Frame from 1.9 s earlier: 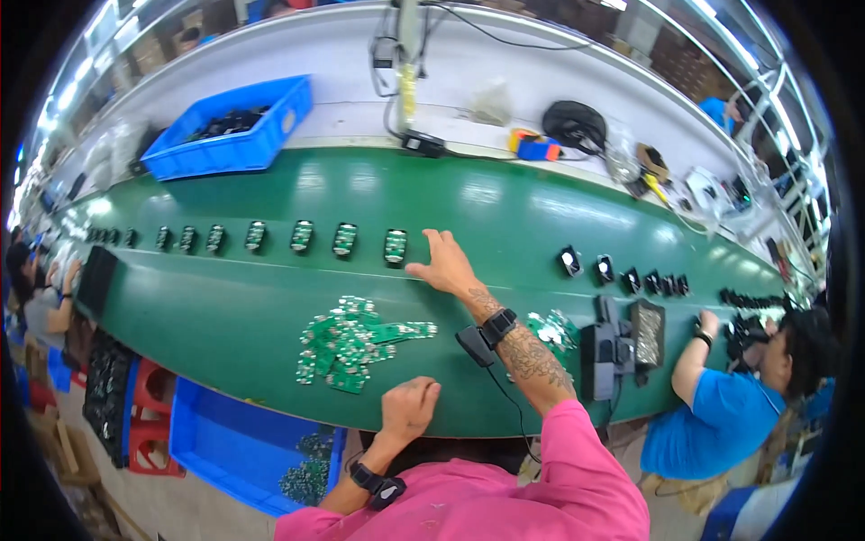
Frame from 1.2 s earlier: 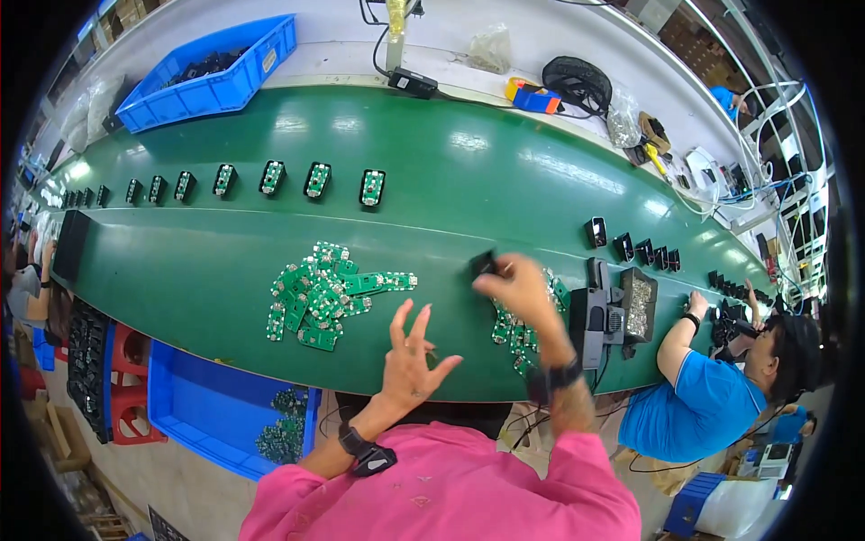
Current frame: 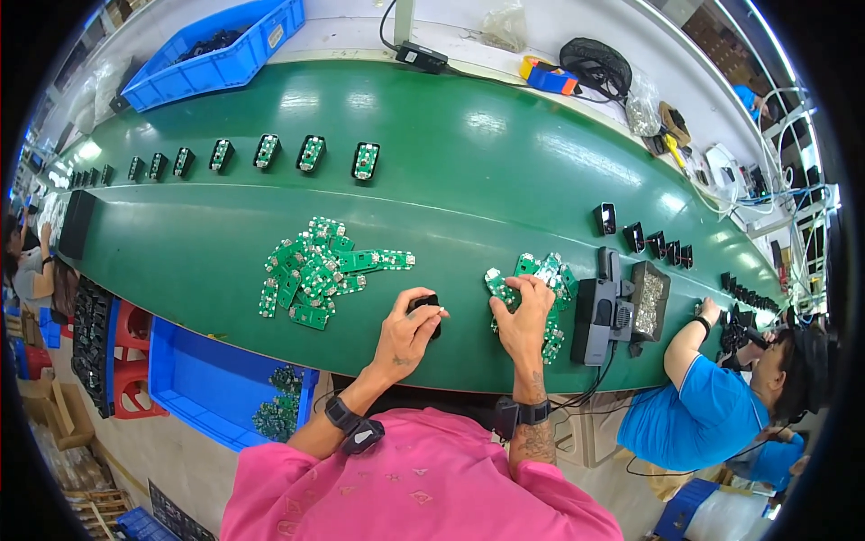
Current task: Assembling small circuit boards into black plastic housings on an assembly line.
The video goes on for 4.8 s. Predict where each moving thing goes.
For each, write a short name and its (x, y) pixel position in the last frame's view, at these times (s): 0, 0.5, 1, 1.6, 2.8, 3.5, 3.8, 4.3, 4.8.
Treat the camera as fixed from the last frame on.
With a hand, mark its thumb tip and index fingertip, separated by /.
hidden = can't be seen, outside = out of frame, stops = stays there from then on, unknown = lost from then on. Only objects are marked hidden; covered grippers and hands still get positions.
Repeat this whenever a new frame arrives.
black plastic housing: (426, 311) (441, 317) (448, 326) (440, 309) (428, 302) (451, 317) (448, 322) (429, 327) (396, 317)
green circuit board: hidden (522, 298) (470, 303) (450, 329) (431, 318) (456, 333) (450, 337) (427, 336) (415, 329)
left hand: (436, 316)/(440, 314) (447, 314)/(450, 316) (459, 315)/(460, 316) (448, 347)/(443, 291) (433, 329)/(429, 283) (447, 344)/(451, 295) (443, 347)/(453, 301) (419, 345)/(430, 309) (397, 345)/(386, 295)
right hand: (497, 302)/(510, 282) (504, 299)/(522, 279) (486, 321)/(480, 302) (459, 346)/(468, 305) (453, 329)/(450, 325) (465, 350)/(467, 351) (460, 350)/(463, 351) (432, 353)/(437, 353) (427, 334)/(434, 330)

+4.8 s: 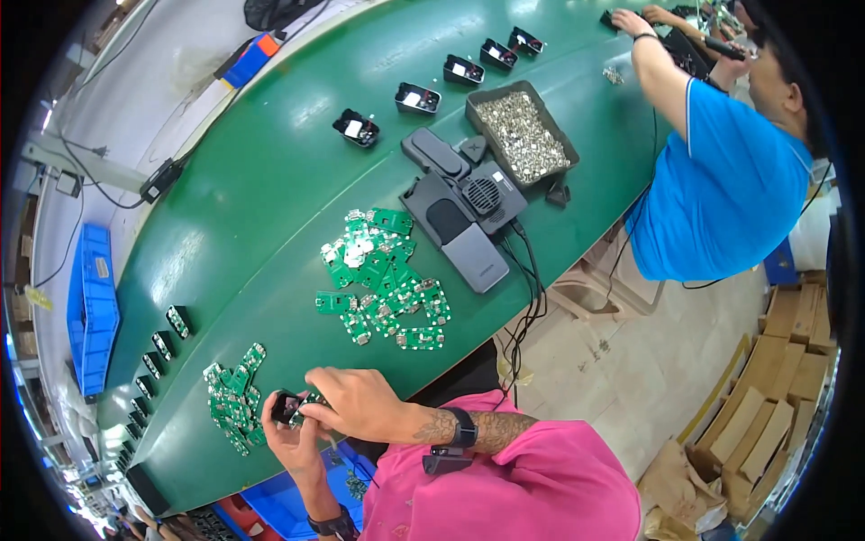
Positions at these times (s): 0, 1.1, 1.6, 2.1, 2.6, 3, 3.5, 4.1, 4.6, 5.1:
black plastic housing: (286, 408) (298, 410) (310, 404) (308, 389) (274, 412) (284, 421) (280, 426) (285, 422) (265, 442) (256, 458)
green circuit board: (309, 402) (308, 404) (310, 410) (309, 394) (272, 418) (280, 424) (275, 430) stops
left hand: (314, 421)/(276, 393) (325, 411)/(276, 407) (323, 416)/(289, 403) (319, 400)/(291, 378) (325, 399)/(295, 368) (322, 394)/(311, 370) (319, 398)/(308, 371) (319, 394)/(310, 368) (313, 415)/(295, 392) (307, 428)/(289, 409)
right hand: (308, 408)/(319, 393) (323, 410)/(334, 405) (323, 417)/(331, 411) (328, 400)/(336, 398) (326, 381)/(354, 386) (328, 386)/(316, 359) (326, 390)/(309, 362) (328, 384)/(311, 360) (328, 405)/(301, 388) (328, 414)/(310, 406)

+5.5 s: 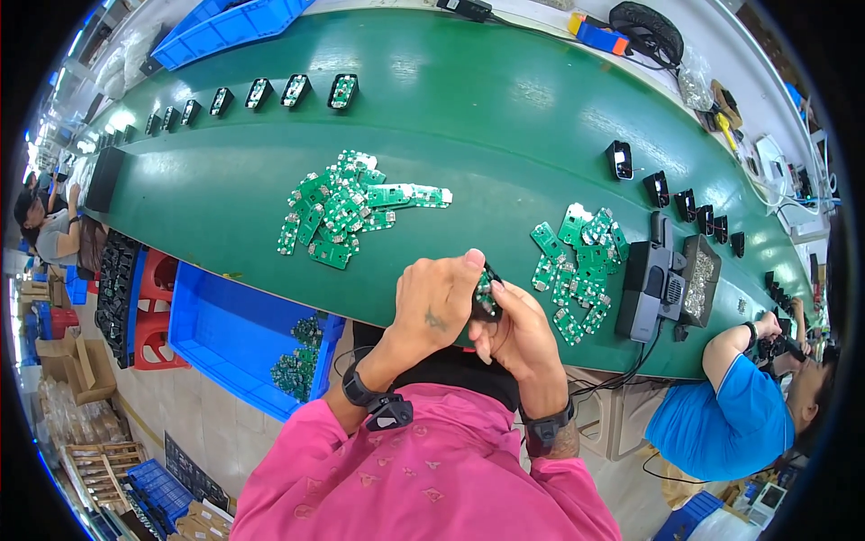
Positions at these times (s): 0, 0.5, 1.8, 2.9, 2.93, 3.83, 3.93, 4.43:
black plastic housing: (487, 295) (487, 293) (422, 101) stops
green circuit board: (484, 291) hidden (422, 100) stops
black plastic housing: (619, 160) (619, 160) (612, 159) (478, 317) (478, 316) (466, 291) (467, 285) (464, 284)
green circuit board: (547, 241) (547, 241) (547, 241) (511, 263) (508, 265) (472, 299) (471, 306) (469, 306)
left hand: (478, 259)/(469, 282) (481, 250)/(462, 281) (465, 304)/(462, 290) (469, 291)/(494, 307) (466, 287)/(493, 304) (477, 328)/(479, 273) (475, 333)/(477, 270) (474, 315)/(469, 261)
right hand: (500, 279)/(473, 281) (498, 274)/(476, 289) (605, 169)/(628, 165) (536, 260)/(534, 249) (532, 265)/(530, 253) (501, 309)/(500, 299) (502, 315)/(500, 307) (494, 313)/(486, 299)

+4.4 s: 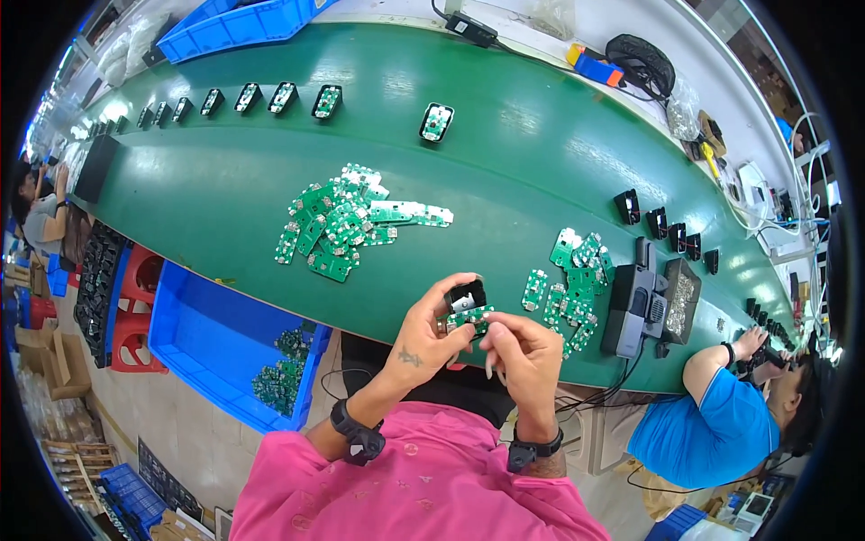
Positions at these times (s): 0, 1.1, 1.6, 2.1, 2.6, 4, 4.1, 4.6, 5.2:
black plastic housing: (466, 299) (472, 318) (464, 316) (466, 315) (469, 317) (479, 320) (459, 307) (465, 340) (446, 341)
green circuit board: (469, 321) (477, 340) (471, 337) (461, 338) (482, 329) (470, 347) (467, 337) (484, 348) (452, 337)
left hand: (474, 329)/(470, 278) (469, 356)/(486, 307) (462, 350)/(478, 305) (441, 339)/(438, 294) (444, 333)/(447, 295) (474, 337)/(480, 289) (460, 328)/(450, 280) (476, 339)/(491, 289) (466, 314)/(469, 293)
right hand: (494, 327)/(487, 314) (493, 354)/(496, 355) (481, 349)/(481, 347) (467, 336)/(468, 336) (480, 342)/(477, 358) (479, 348)/(477, 370) (475, 342)/(474, 362) (507, 330)/(516, 338) (475, 313)/(488, 315)

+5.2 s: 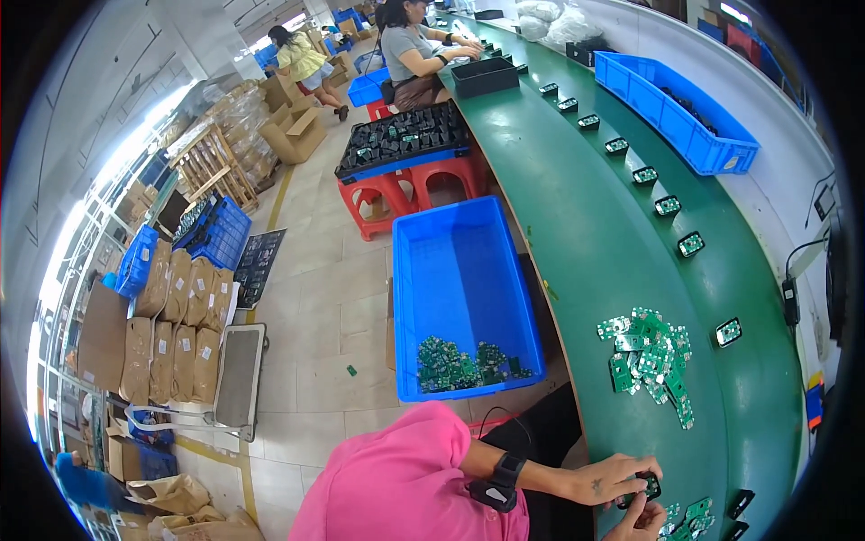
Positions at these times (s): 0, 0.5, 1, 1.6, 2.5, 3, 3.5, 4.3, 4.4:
black plastic housing: (641, 490) (671, 473) (669, 488) (655, 501) (668, 485) (762, 386) (771, 399) stops
green circuit board: (641, 491) (671, 473) hidden hidden (673, 478) (763, 385) (772, 399) stops
black plastic housing: (739, 503) (739, 503) (739, 503) (739, 503) (739, 503) (739, 503) (744, 482) (642, 460) (642, 463)
green circuit board: (665, 513) (665, 513) (665, 513) (665, 513) (665, 513) (665, 513) (665, 513) (636, 515) (629, 515)
left hand: (643, 486)/(654, 477) (634, 474)/(648, 462) (632, 488)/(648, 472) (627, 502)/(645, 497) (660, 456)/(628, 459) (632, 463)/(620, 462) (624, 460)/(614, 458) (615, 479)/(625, 473) (616, 479)/(624, 474)
right hand: (648, 491)/(641, 500) (633, 487)/(656, 474) (634, 493)/(654, 483) (622, 500)/(645, 501) (649, 485)/(627, 493) (738, 375)/(743, 372) (733, 487)/(750, 491) (596, 519)/(639, 523) (583, 521)/(631, 521)

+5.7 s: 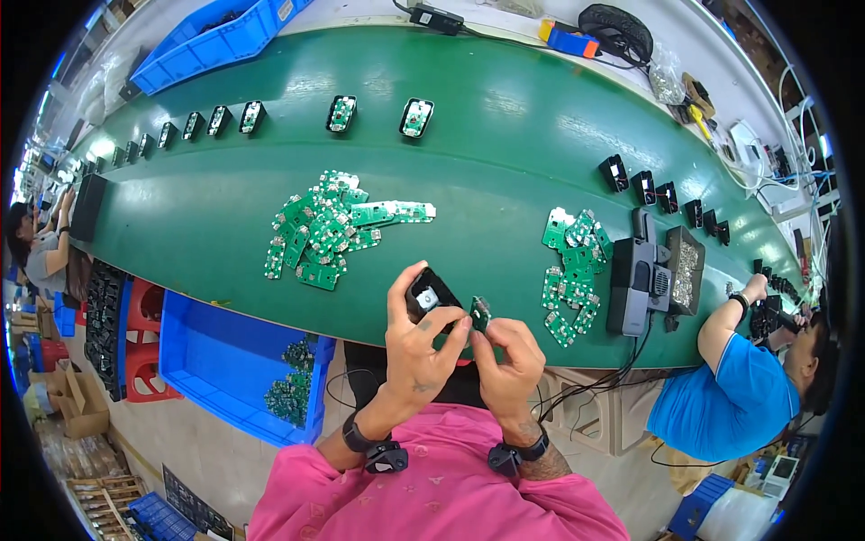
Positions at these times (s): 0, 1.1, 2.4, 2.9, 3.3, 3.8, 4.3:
black plastic housing: (431, 298) (463, 308) (462, 319) (448, 317) (431, 307) (431, 313) (440, 331)
green circuit board: (480, 314) (466, 325) (469, 332) (456, 324) (444, 320) (465, 313) (468, 317)
left hand: (463, 324)/(459, 307) (464, 334)/(460, 285) (458, 344)/(475, 303) (458, 339)/(460, 297) (450, 334)/(445, 286) (460, 330)/(455, 277) (465, 311)/(469, 271)
right hand: (478, 335)/(483, 326) (485, 329)/(473, 313) (483, 345)/(489, 348) (469, 337)/(473, 338) (488, 313)/(486, 307) (478, 316)/(477, 321) (479, 304)/(496, 301)

